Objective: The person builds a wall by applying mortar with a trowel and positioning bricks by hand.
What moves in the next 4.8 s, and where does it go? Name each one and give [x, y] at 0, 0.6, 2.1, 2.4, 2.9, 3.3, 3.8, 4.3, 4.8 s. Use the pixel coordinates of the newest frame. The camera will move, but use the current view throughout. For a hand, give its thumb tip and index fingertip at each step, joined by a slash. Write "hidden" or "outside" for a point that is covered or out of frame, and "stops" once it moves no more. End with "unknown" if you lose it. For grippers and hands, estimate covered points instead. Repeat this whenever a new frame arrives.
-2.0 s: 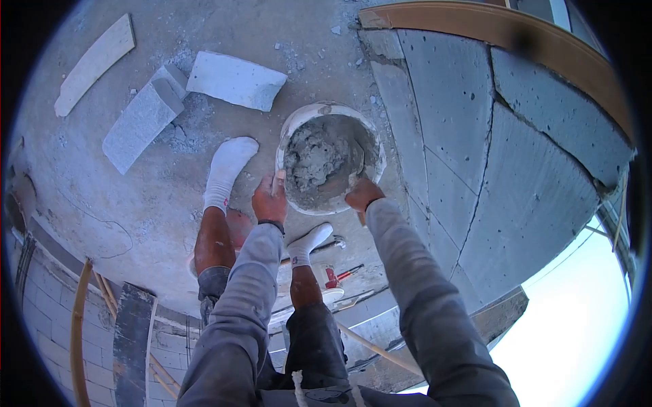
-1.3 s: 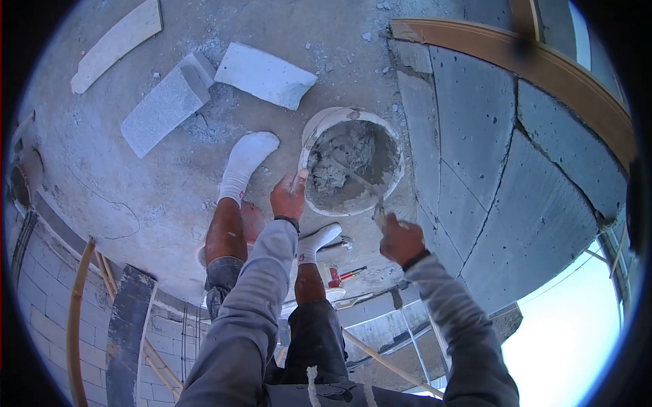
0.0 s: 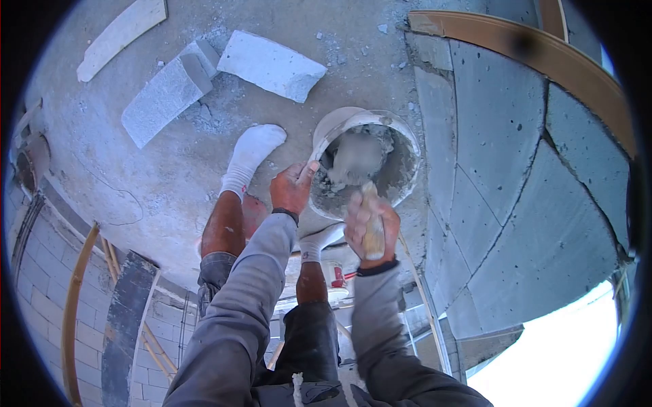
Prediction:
mortar trowel with wooden handle: [362, 171] [359, 149] [350, 214] [334, 172] [371, 186] [397, 192] [373, 199] [365, 199] [365, 198]
right hand: [389, 204]/[377, 198] [380, 169]/[388, 154] [352, 246]/[354, 247] [329, 197]/[325, 200] [384, 213]/[387, 212] [417, 246]/[420, 219] [386, 244]/[386, 215] [371, 243]/[375, 224] [359, 239]/[370, 216]

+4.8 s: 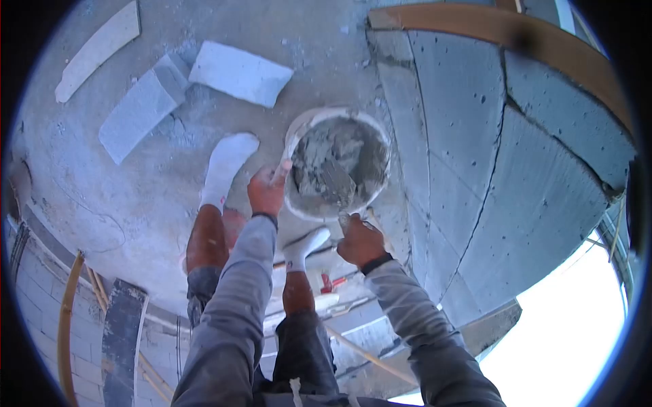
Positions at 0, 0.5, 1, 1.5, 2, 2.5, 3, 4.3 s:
mortar trowel with wooden handle: [341, 193] [359, 199] [344, 198] [314, 188] [340, 199] [337, 177] [352, 200] [385, 209]
right hand: [341, 235]/[349, 211] [361, 247]/[369, 231] [338, 221]/[344, 211] [311, 183]/[308, 187] [339, 238]/[343, 229] [345, 189]/[352, 185] [356, 238]/[356, 226] [398, 255]/[402, 239]

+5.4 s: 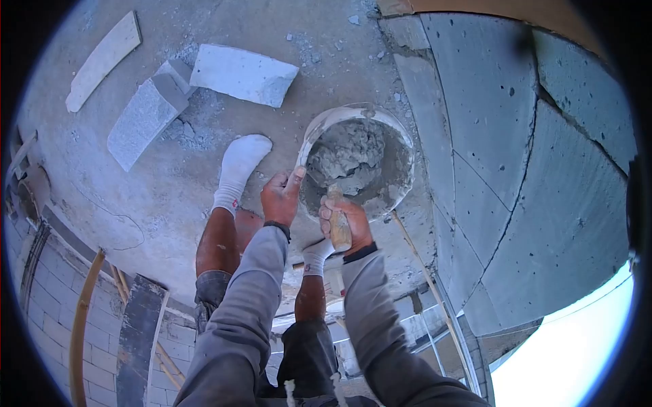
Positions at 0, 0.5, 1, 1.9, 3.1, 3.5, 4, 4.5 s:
mortar trowel with wooden handle: [335, 190] [373, 198] [360, 185] [347, 196] [373, 201] [354, 198] [364, 201] [340, 184]
white bucket of mortar: [357, 163] [356, 168] [356, 168] [374, 169] [355, 169] [356, 170] stops
left hand: [301, 171]/[297, 182] [301, 169]/[297, 178] [302, 174]/[294, 190] [330, 189]/[323, 201] [290, 179]/[292, 179] [295, 183]/[297, 185] [302, 185]/[299, 186] [304, 185]/[301, 188]
right hand: [333, 204]/[325, 204] [378, 239]/[389, 217] [362, 225]/[364, 216] [333, 225]/[336, 216] [366, 249]/[369, 243] [356, 240]/[367, 221] [369, 250]/[379, 231] [326, 237]/[344, 212]

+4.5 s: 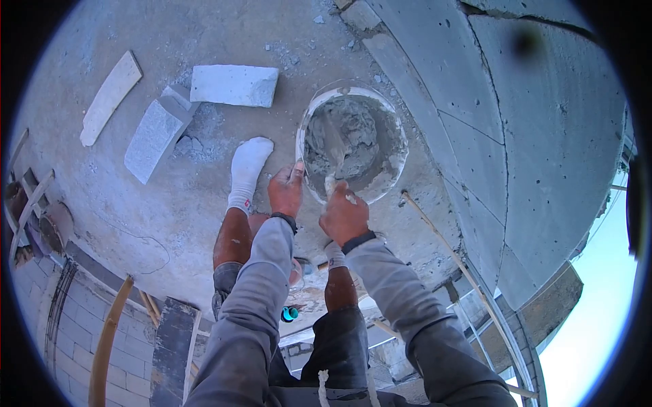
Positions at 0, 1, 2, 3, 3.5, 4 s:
mortar trowel with wooden handle: [335, 161] [354, 194] [410, 219] [388, 230] [426, 293] [480, 402]
left hand: [301, 166]/[300, 171] [306, 169]/[312, 177] [294, 191]/[285, 182] [298, 312]/[289, 300] [298, 320]/[287, 306] [298, 323]/[296, 311]
right hand: [331, 213]/[344, 187] [363, 236]/[371, 211] [412, 290]/[410, 271] [391, 277]/[388, 273] [427, 334]/[424, 321] outside/[461, 405]

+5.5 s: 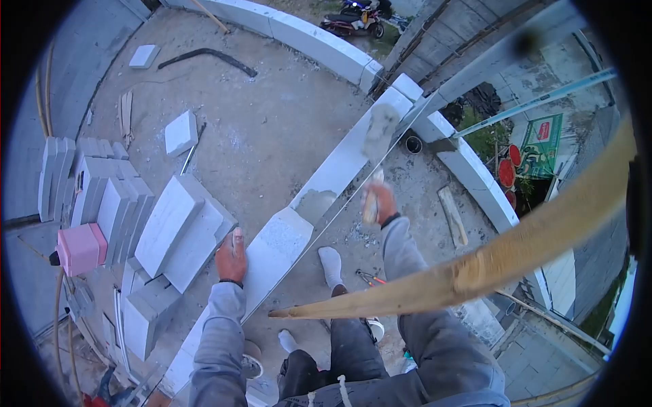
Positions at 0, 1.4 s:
mortar trowel with wooden handle: [378, 149] [378, 118]
right hand: [373, 185]/[367, 186] [372, 149]/[384, 148]

